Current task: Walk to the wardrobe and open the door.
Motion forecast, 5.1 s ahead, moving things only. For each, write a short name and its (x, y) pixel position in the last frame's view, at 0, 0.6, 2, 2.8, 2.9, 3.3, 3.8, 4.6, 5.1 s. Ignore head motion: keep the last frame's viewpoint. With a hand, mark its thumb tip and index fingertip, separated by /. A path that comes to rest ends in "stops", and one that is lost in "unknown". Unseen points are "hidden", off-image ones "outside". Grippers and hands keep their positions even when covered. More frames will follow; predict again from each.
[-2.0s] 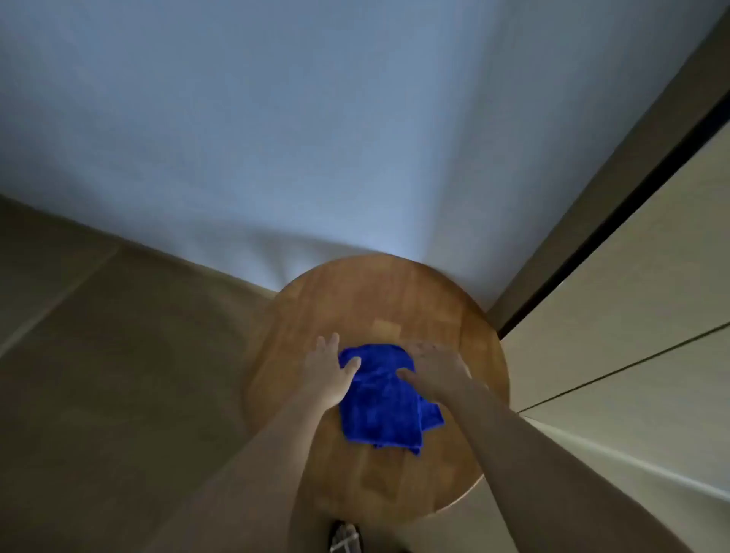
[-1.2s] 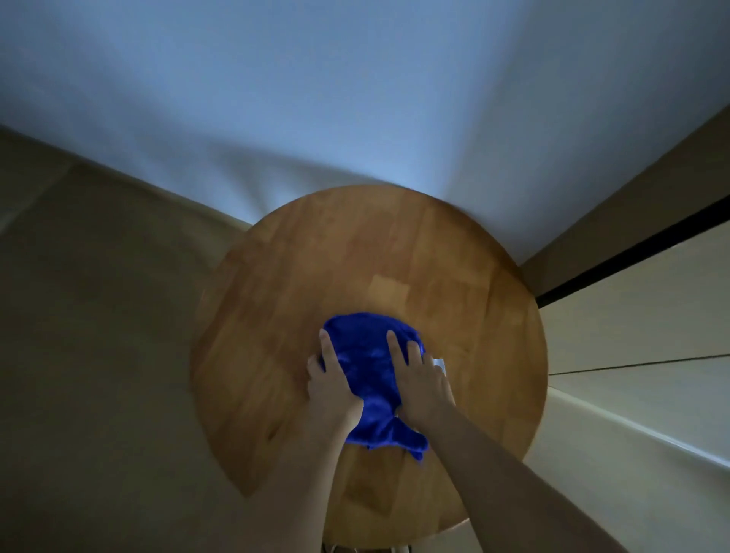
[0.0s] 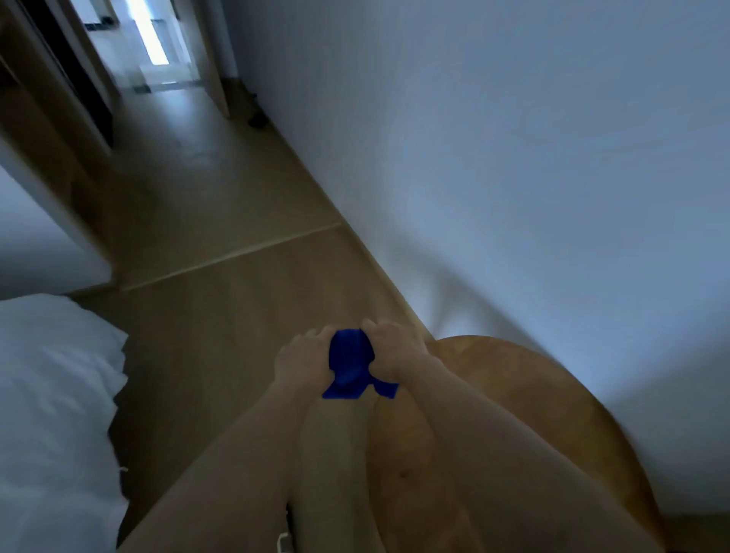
blue towel: (351, 363) (212, 262) (187, 95) (175, 60) (172, 56) (148, 50) (95, 40) (3, 17) outside
left hand: (329, 363)/(336, 328) (189, 264)/(197, 240) (169, 92)/(171, 79) (163, 52)/(158, 42) (161, 49)/(156, 39) (136, 42)/(129, 31) (83, 32)/(74, 21) outside outside
right hand: (372, 359)/(367, 340) (226, 253)/(222, 239) (193, 84)/(189, 77) (177, 45)/(172, 41) (176, 42)/(170, 37) (151, 33)/(142, 28) (97, 22)/(84, 13) outside outside

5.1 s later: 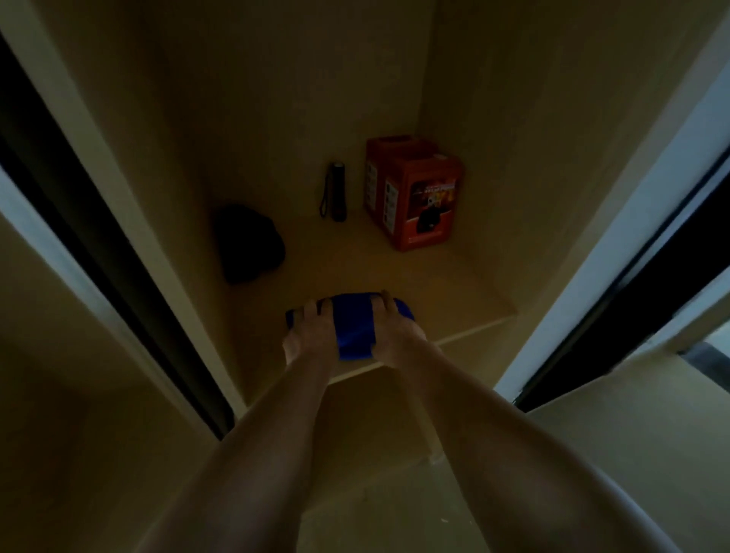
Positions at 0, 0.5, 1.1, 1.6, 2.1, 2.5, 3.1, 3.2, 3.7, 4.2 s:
blue towel: (354, 323) (349, 327) (362, 341) stops
tall framed mirror: (74, 268) (74, 268) (74, 268) outside (6, 189) outside outside hidden outside (104, 210)
left hand: (329, 340)/(325, 296) (328, 359)/(320, 311) (211, 453)/(213, 414) (129, 460)/(139, 419) (92, 495)/(109, 441) outside/(95, 511) outside outside outside outside
right hand: (377, 342)/(376, 291) (373, 349)/(364, 306) (262, 412)/(245, 400) (187, 412)/(188, 358) (172, 410)/(181, 360) (151, 508)/(184, 445) outside outside outside (380, 463)/(389, 434)

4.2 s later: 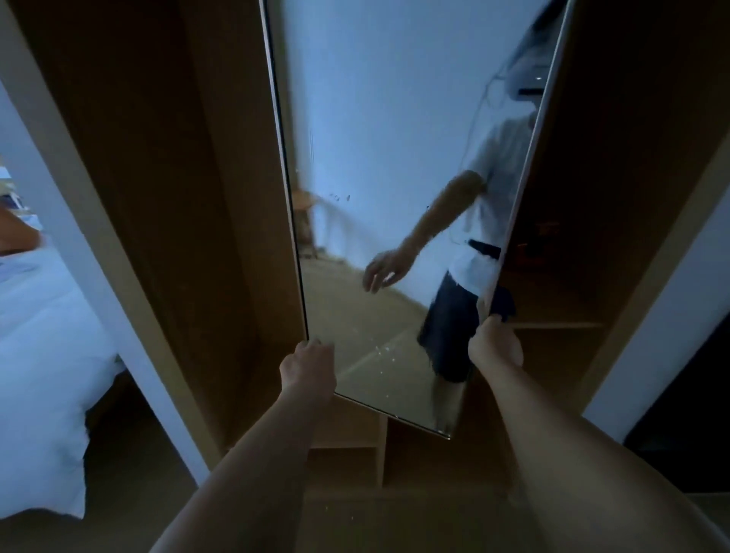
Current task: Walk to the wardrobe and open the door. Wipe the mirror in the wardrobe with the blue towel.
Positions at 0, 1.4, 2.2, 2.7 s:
blue towel: (503, 303) (503, 303) (484, 288) (472, 288)
tall framed mirror: (401, 182) (384, 157) (389, 168) (389, 168)
left hand: (316, 365)/(328, 347) (310, 311)/(288, 273) (483, 329)/(491, 307) (485, 325)/(476, 287)
right hand: (485, 333)/(491, 328) (449, 286)/(476, 263) (502, 304)/(505, 283) (483, 297)/(488, 270)

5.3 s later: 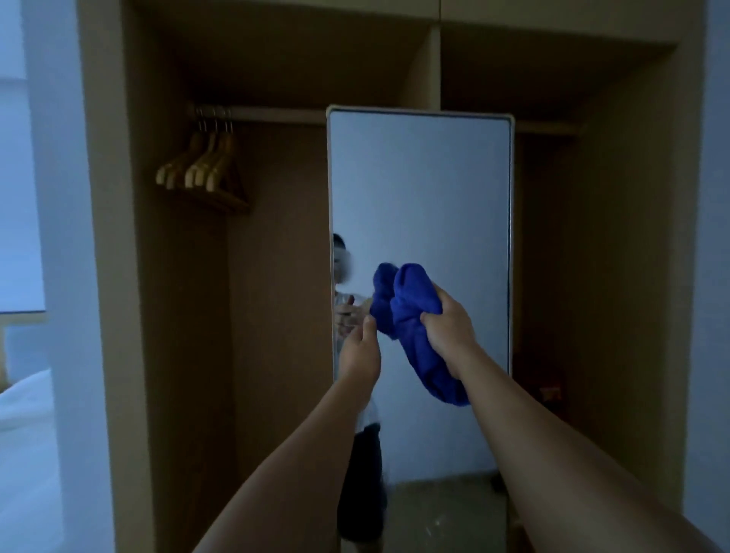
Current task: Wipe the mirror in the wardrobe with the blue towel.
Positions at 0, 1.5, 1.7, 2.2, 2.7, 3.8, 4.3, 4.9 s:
blue towel: (415, 323) (405, 168) (396, 165) (383, 158) (375, 154) (413, 156) (441, 160) (461, 162)
tall framed mirror: (422, 365) (424, 291) (426, 288) (427, 288) (426, 287) (419, 288) stops
left hand: (366, 314)/(373, 324) (327, 234)/(340, 242) (327, 234)/(338, 243) (326, 234)/(338, 244) (327, 235)/(340, 245) (324, 236)/(337, 249) stops
right hand: (425, 303)/(416, 275) (388, 172)/(396, 117) (374, 173)/(380, 114) (356, 164)/(356, 113) (343, 160)/(346, 111) (386, 155)/(383, 112) (417, 168)/(424, 119) (434, 163)/(442, 116)

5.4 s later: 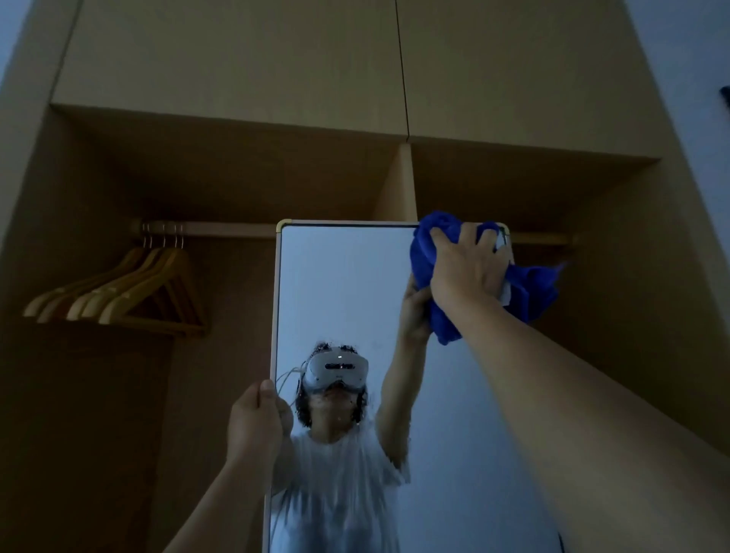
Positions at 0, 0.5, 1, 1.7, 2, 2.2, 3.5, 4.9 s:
blue towel: (471, 275) (500, 278) (511, 275) (519, 312) (513, 321) (485, 313) (384, 290) (355, 370)
tall framed mirror: (403, 436) (403, 431) (407, 432) (400, 435) (397, 436) (398, 435) (409, 444) (408, 454)
right hand: (433, 272)/(440, 224) (466, 262)/(476, 221) (474, 262)/(496, 229) (489, 287)/(507, 286) (480, 301)/(508, 268) (451, 304)/(478, 253) (346, 299)/(350, 242) (324, 409)/(312, 355)

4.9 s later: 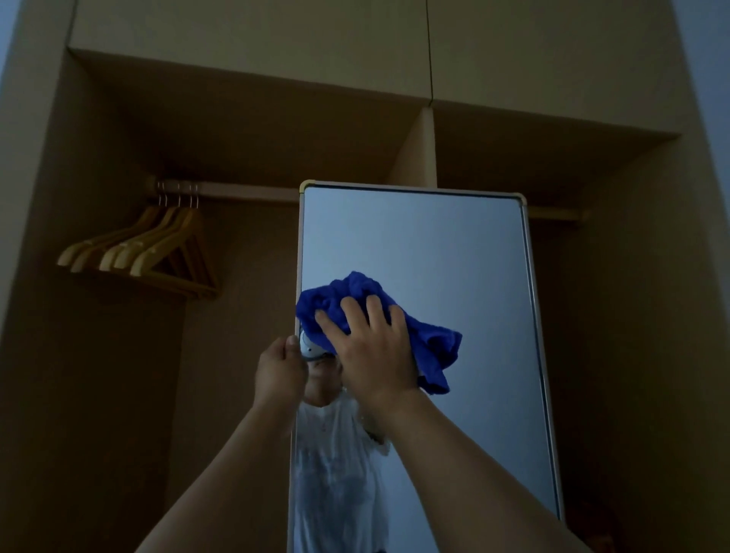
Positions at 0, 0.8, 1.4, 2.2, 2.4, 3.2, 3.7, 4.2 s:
blue towel: (374, 328) (410, 324) (449, 301) (482, 333) (497, 315) (523, 361) (458, 356) (413, 394)
tall framed mirror: (422, 405) (422, 405) (418, 403) (418, 404) (416, 404) (416, 405) (418, 414) (423, 426)
left hand: (291, 335)/(308, 352) (288, 334)/(305, 355) (289, 336)/(304, 357) (287, 335)/(304, 356) (288, 335)/(304, 356) (286, 334)/(304, 356) (287, 338)/(302, 359) (285, 354)/(301, 385)
right hand: (344, 363)/(333, 312) (381, 345)/(367, 305) (411, 300)/(411, 256) (451, 331)/(453, 289) (467, 304)/(469, 262) (492, 344)/(518, 305) (421, 362)/(439, 313) (378, 414)/(385, 360)

